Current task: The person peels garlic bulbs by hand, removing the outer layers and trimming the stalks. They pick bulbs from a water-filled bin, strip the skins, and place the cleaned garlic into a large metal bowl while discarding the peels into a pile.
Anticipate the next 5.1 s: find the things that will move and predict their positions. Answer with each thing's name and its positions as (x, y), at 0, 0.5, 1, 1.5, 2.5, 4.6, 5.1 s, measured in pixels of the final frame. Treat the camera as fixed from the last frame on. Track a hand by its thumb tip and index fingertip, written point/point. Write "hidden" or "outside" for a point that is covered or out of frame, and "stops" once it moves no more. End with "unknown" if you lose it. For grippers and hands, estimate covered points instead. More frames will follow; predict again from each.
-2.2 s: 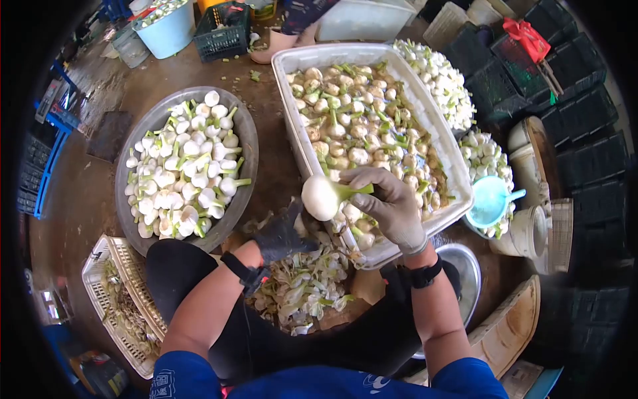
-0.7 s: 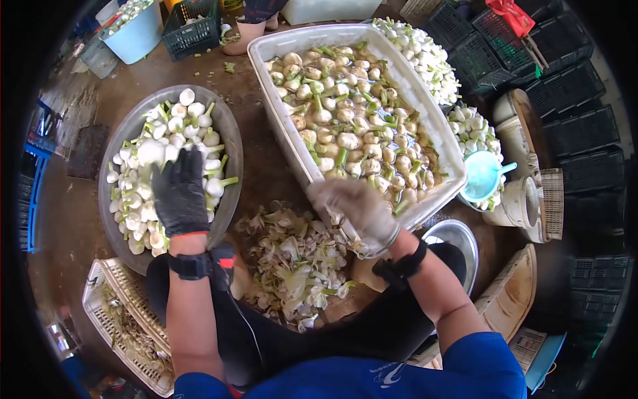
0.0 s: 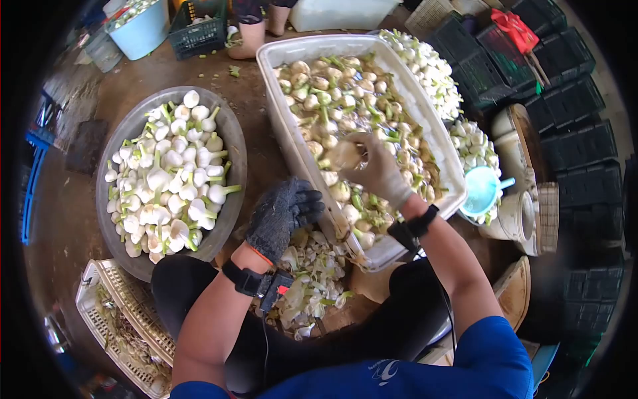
garlic bulb with green stalk: (344, 156) (315, 218) (326, 212) (319, 221) (337, 265) hidden hidden
garlic bulb with green stalk: hidden hidden hidden hidden hidden (355, 164) (335, 226)
left hand: (295, 184)/(308, 185) (293, 195)/(319, 199) (306, 189)/(331, 195) (311, 205)/(325, 205) (338, 235)/(341, 233) (223, 170)/(217, 157) (334, 225)/(338, 203)
right hand: (341, 174)/(350, 141) (340, 220)/(340, 213) (352, 210)/(350, 206) (352, 198)/(354, 193) (351, 225)/(344, 228) (346, 165)/(353, 173) (355, 178)/(345, 188)

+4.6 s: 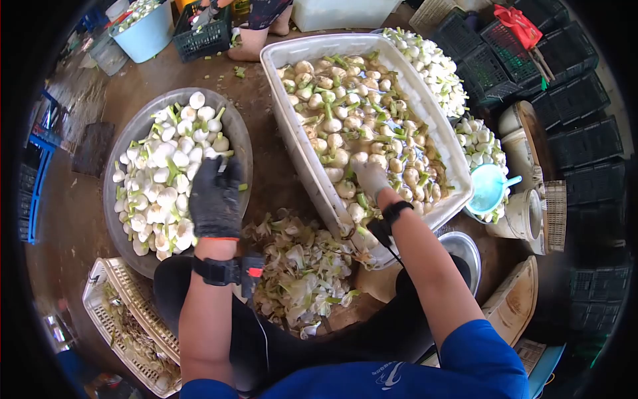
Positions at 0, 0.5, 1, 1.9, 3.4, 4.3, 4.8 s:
garlic bulb with green stalk: (360, 162) (337, 223) (316, 220) (317, 222) (325, 240) (370, 195) (342, 213)
left hand: (227, 169)/(221, 157) (336, 222)/(340, 200) (322, 206)/(337, 200) (309, 204)/(320, 201) (327, 219)/(334, 215) (332, 245)/(337, 230) (326, 224)/(328, 218)
right hand: (351, 163)/(358, 171) (358, 175)/(349, 185) (333, 222)/(331, 214) (335, 226)/(331, 214) (328, 219)/(332, 204) (364, 189)/(365, 173) (350, 185)/(335, 194)

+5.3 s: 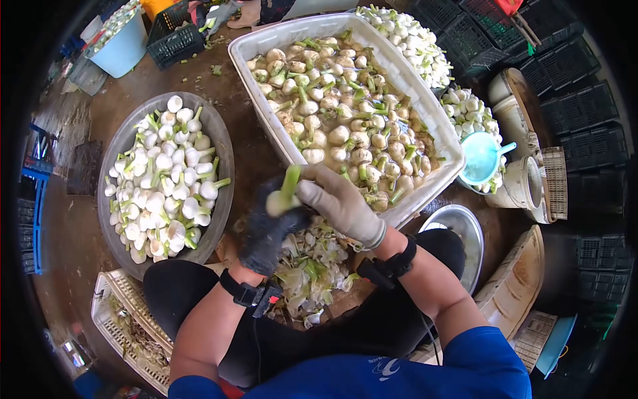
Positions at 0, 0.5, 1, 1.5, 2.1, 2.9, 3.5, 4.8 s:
garlic bulb with green stalk: hidden hidden (352, 128) (300, 181) (285, 192) (305, 211) (305, 203) (260, 123)
left hand: (304, 210)/(292, 187) (187, 169)/(191, 161) (287, 175)/(297, 172) (304, 175)/(310, 169) (292, 189)/(295, 167) (321, 220)/(318, 196) (306, 189)/(305, 180) (247, 140)/(260, 137)
right hand: (306, 179)/(303, 166) (304, 131)/(319, 134) (348, 141)/(355, 114) (325, 165)/(320, 157) (308, 177)/(307, 176) (322, 193)/(313, 187) (318, 174)/(314, 177) (274, 99)/(264, 90)

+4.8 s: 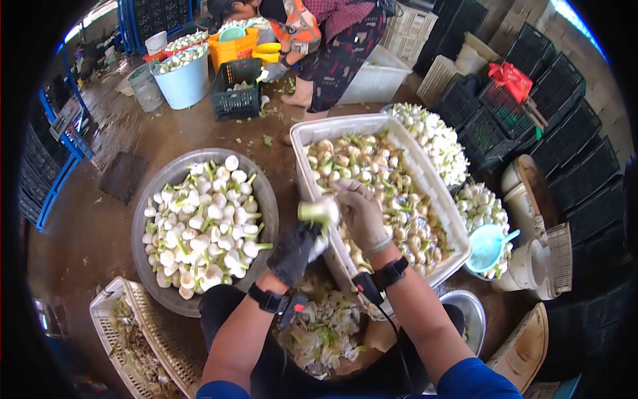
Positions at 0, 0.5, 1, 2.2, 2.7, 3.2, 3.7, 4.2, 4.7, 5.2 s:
garlic bulb with green stalk: (323, 211) hidden hidden (273, 190) (281, 133) (289, 42) hidden hidden hidden hidden
left hand: (310, 221)/(318, 221) (267, 207)/(271, 199) (284, 272)/(281, 265) (260, 189)/(262, 185) (263, 184)/(267, 187) (322, 268)/(325, 242) (310, 276)/(311, 259) (316, 269)/(314, 250) (358, 232)/(364, 234) (350, 228)/(365, 238)
right hand: (339, 198)/(332, 188) (312, 229)/(306, 225) (275, 300)/(277, 285) (257, 195)/(266, 181) (290, 118)/(282, 119) (289, 31)/(289, 37) (259, 188)/(258, 182) (336, 198)/(347, 199) (369, 227)/(368, 227) (372, 252)/(374, 248)

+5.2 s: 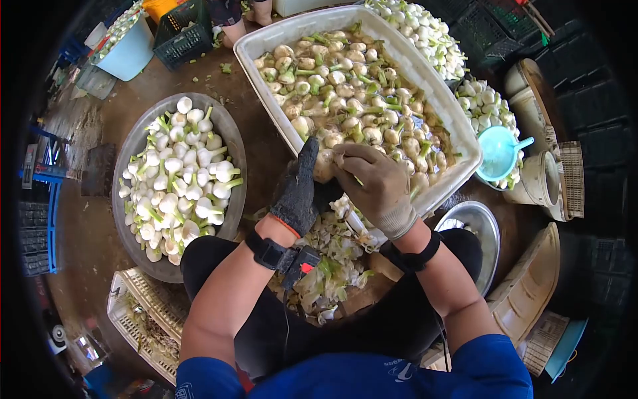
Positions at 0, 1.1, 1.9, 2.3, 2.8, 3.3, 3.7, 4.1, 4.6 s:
garlic bulb with green stalk: (324, 165) (328, 196) (338, 180) (351, 175) (330, 190) (270, 177) (516, 271) hidden hidden
garlic bulb with green stalk: hidden hidden hidden hidden hidden hidden hidden (368, 220) (324, 204)
left hand: (310, 140)/(337, 150) (321, 165)/(331, 175) (311, 177)/(319, 166) (319, 182)/(321, 173) (316, 175)/(325, 161) (279, 174)/(275, 156) (361, 157)/(365, 148) (361, 196)/(365, 185) (313, 175)/(329, 174)
right hand: (343, 170)/(344, 164) (360, 167)/(351, 168) (331, 202)/(333, 182) (338, 187)/(336, 155) (374, 181)/(339, 162) (359, 206)/(356, 199) (364, 211)/(365, 205) (371, 187)/(367, 194) (345, 205)/(345, 199)

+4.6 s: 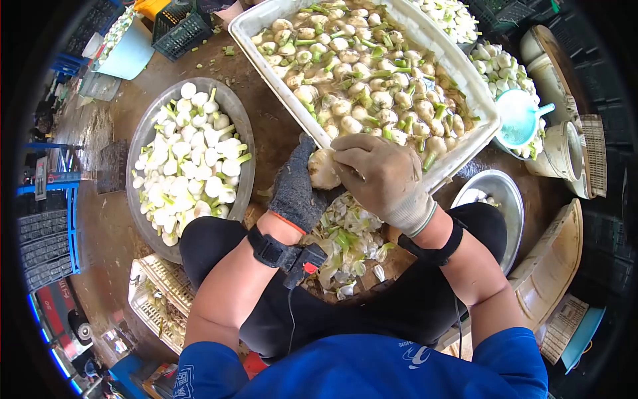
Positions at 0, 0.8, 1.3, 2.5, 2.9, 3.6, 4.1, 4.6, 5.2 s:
garlic bulb with green stalk: (324, 169) (304, 191) (318, 178) (413, 112) hidden hidden hidden hidden hidden
garlic bulb with green stalk: hidden hidden hidden hidden hidden (365, 113) (318, 145) (327, 176) (345, 194)
left hand: (310, 138)/(331, 137) (282, 147)/(317, 160) (327, 179)/(315, 157) (219, 134)/(232, 120) (341, 226)/(339, 201) (343, 138)/(370, 144) (297, 127)/(324, 129) (322, 159)/(339, 154) (340, 188)/(347, 173)
right hand: (344, 168)/(345, 161) (345, 192)/(349, 175) (341, 164)/(336, 159) (402, 117)/(406, 92) (349, 113)/(355, 111) (359, 135)/(362, 87) (335, 143)/(332, 135) (418, 99)/(417, 99) (336, 164)/(340, 158)

